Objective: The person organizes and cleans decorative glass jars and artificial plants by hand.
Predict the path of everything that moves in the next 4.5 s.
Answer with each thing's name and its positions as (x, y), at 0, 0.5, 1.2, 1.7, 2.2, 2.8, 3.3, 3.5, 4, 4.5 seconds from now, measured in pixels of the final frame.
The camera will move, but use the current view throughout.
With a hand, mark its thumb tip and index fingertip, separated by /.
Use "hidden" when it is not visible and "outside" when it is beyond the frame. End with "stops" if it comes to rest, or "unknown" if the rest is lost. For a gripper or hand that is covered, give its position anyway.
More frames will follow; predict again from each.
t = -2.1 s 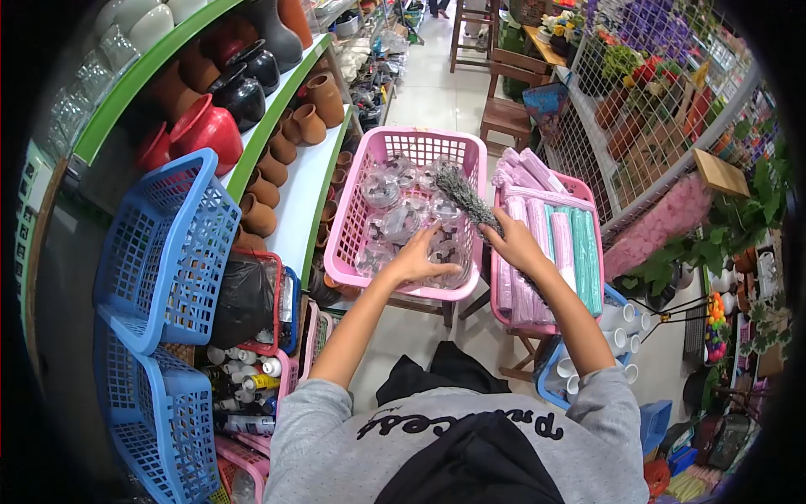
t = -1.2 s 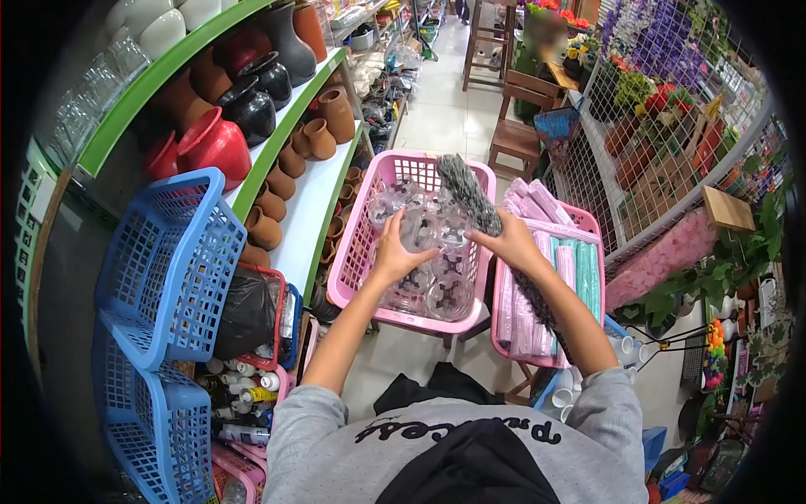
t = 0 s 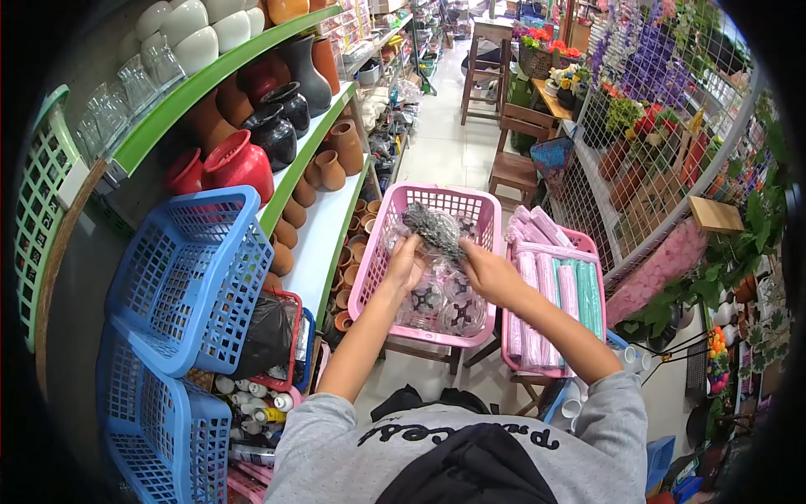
grey fluffy duster: (481, 267) (499, 252) (470, 268) (479, 261) (475, 266) (470, 269) (485, 258) (477, 257) (474, 268) (474, 261)
clear round jar with black insert: (418, 249) (420, 243) (411, 241) (421, 241) (417, 241) (415, 239) (414, 235) (413, 233) (413, 238) (426, 235)
left hand: (424, 237)/(427, 229) (420, 253)/(416, 233) (424, 241)/(409, 231) (395, 226)/(419, 217) (424, 242)/(415, 227) (431, 252)/(416, 224) (418, 228)/(409, 215) (386, 216)/(407, 211) (410, 226)/(397, 214) (400, 222)/(430, 224)
right hand: (463, 263)/(463, 235) (481, 245)/(481, 226) (453, 263)/(450, 241) (458, 259)/(455, 233) (459, 252)/(460, 230) (449, 262)/(447, 240) (466, 245)/(467, 224) (459, 253)/(459, 230) (458, 261)/(457, 238) (458, 245)/(462, 227)

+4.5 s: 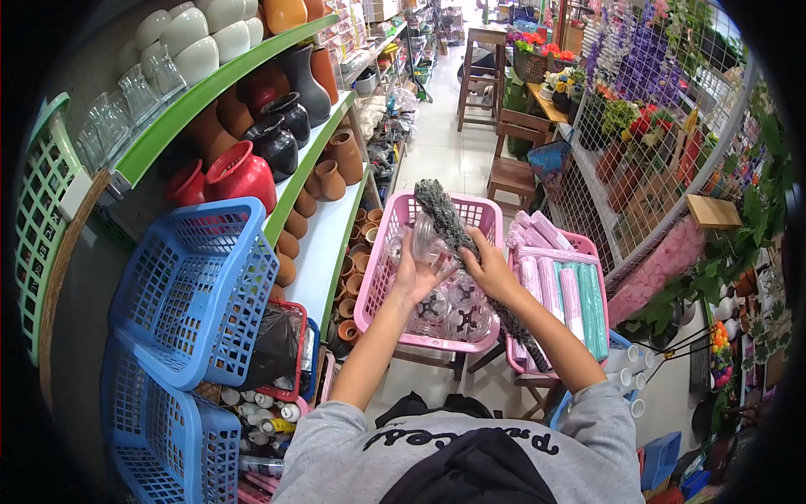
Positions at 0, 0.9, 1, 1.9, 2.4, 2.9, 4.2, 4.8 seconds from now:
grey fluffy duster: (480, 267) (528, 277) (522, 273) (538, 275) (560, 295) stops
clear round jar with black insert: (431, 243) (421, 249) (428, 252) (439, 252) (465, 260) (438, 273) (420, 295) (335, 480)
clear round jar with black insert: (469, 323) (469, 323) (469, 323) (469, 323) (469, 323) (469, 318) (475, 270) (387, 423)
left hand: (405, 231)/(434, 232) (402, 235)/(426, 230) (407, 235)/(432, 230) (415, 236)/(446, 235) (446, 241)/(468, 246) (427, 254)/(440, 254) (441, 319)/(396, 261) (368, 491)/(292, 458)
right hand: (463, 252)/(466, 234) (493, 276)/(486, 258) (487, 266)/(482, 249) (523, 263)/(530, 242) (544, 286)/(544, 259) (489, 329)/(463, 291) (482, 302)/(483, 232) (409, 468)/(380, 393)

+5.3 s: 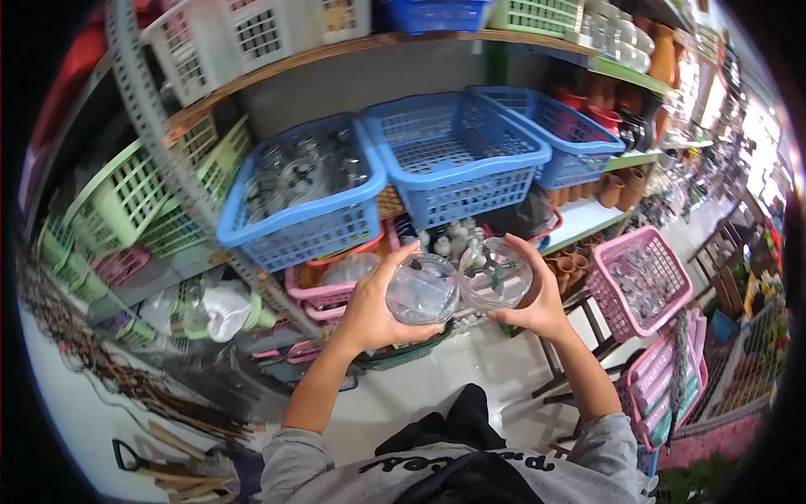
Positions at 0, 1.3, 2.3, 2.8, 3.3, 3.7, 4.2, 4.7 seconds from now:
clear round jar with black insert: (422, 290) (271, 152) (281, 159) (275, 162) (273, 163) (271, 163) (271, 163) hidden
clear round jar with black insert: (494, 275) (314, 133) (311, 147) (309, 151) (312, 150) (315, 150) (315, 150) hidden
left hand: (434, 329)/(416, 245) (273, 162)/(250, 135) (288, 167)/(256, 152) (280, 166)/(258, 156) (282, 170)/(268, 144) (322, 309)/(319, 286) (373, 431)/(371, 429) (388, 403)/(384, 405)
right hand: (492, 315)/(508, 239) (298, 144)/(321, 116) (294, 159)/(321, 136) (294, 152)/(312, 135) (296, 169)/(296, 143) (349, 291)/(346, 276) (473, 466)/(479, 466) (474, 468)/(473, 472)

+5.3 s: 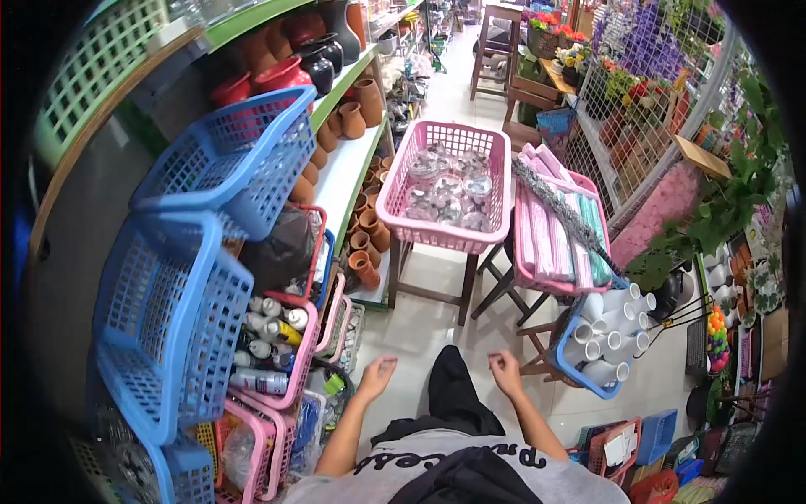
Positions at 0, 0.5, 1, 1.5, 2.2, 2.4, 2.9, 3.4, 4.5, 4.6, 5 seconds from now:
grey fluffy duster: (565, 217) (565, 217) (565, 217) (562, 205) (573, 206) (569, 187) (507, 180) (498, 182) (502, 174) stops
clear round jar with black insert: hidden (446, 199) (443, 185) (488, 173) (457, 152) (448, 150) (440, 148) (448, 151) (445, 147) stops
left hand: (395, 365)/(394, 359) (437, 194)/(433, 178) (425, 174)/(421, 170) (474, 155)/(492, 162) (436, 138)/(460, 139) (427, 137)/(451, 137) (416, 136)/(445, 135) (423, 142)/(446, 138) (457, 153)/(453, 142) (458, 153)/(450, 142) (453, 153)/(448, 136)
right hand: (491, 360)/(490, 357) (456, 210)/(445, 191) (448, 207)/(441, 169) (531, 187)/(546, 168) (560, 193)/(559, 179) (555, 174)/(558, 157) (492, 176)/(481, 146) (486, 178)/(475, 148) (490, 169)/(480, 139) stops

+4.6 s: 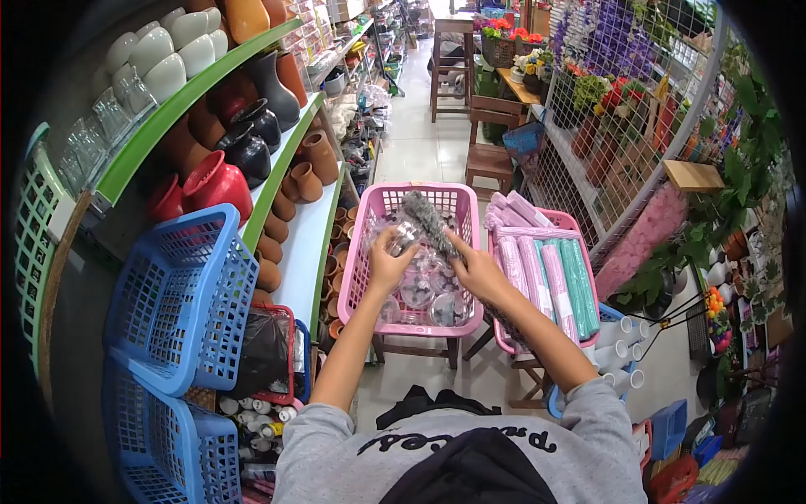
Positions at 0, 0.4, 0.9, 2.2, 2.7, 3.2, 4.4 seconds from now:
grey fluffy duster: (469, 267) (467, 273) (473, 273) (465, 270) (455, 280) (468, 271) (500, 262)
left hand: (415, 246)/(404, 233) (409, 248)/(400, 227) (406, 247)/(396, 225) (380, 225)/(389, 219) (379, 233)/(401, 225) (369, 227)/(395, 226) (373, 224)/(403, 219)
right hand: (455, 266)/(446, 230) (451, 271)/(442, 234) (452, 261)/(451, 229) (447, 259)/(445, 225) (443, 280)/(425, 246) (453, 260)/(450, 223) (478, 263)/(453, 234)

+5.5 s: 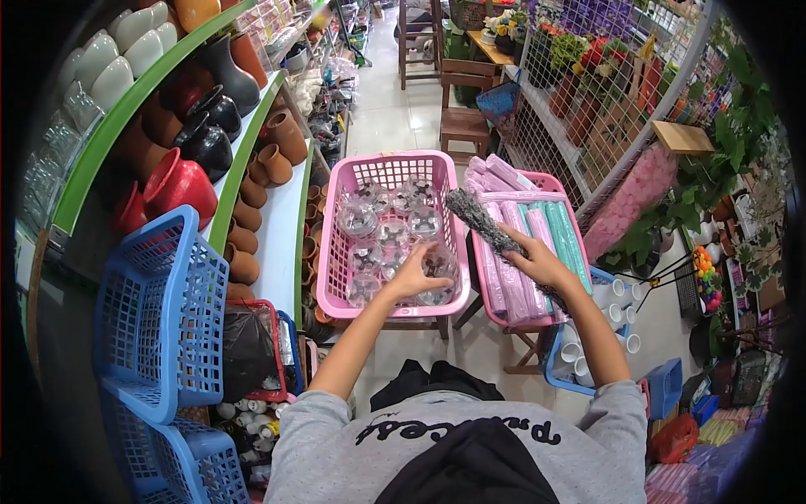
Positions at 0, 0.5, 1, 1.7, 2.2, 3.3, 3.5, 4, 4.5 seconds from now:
grey fluffy duster: (525, 256) (518, 256) (490, 244) (466, 244) (473, 249) (462, 248) (446, 257) (484, 231) (469, 236)
clear round jar with black insert: (437, 267) (438, 277) (440, 280) (435, 285) stops
clear round jar with black insert: (365, 256) (365, 256) (365, 256) (366, 257) (364, 251) (371, 217) (373, 211) (368, 215) (379, 212)
left hand: (449, 285)/(434, 242) (451, 303)/(446, 249) (449, 298)/(440, 248) (377, 275)/(349, 248) (377, 269)/(346, 245) (396, 238)/(360, 203) (398, 232)/(359, 198) (392, 230)/(352, 199) (402, 233)/(361, 193)
right hand: (508, 256)/(499, 224) (498, 255)/(490, 222) (468, 244)/(458, 213) (445, 246)/(433, 215) (450, 251)/(438, 220) (434, 254)/(406, 225) (434, 257)/(406, 223) (464, 226)/(453, 191) (454, 239)/(431, 203)

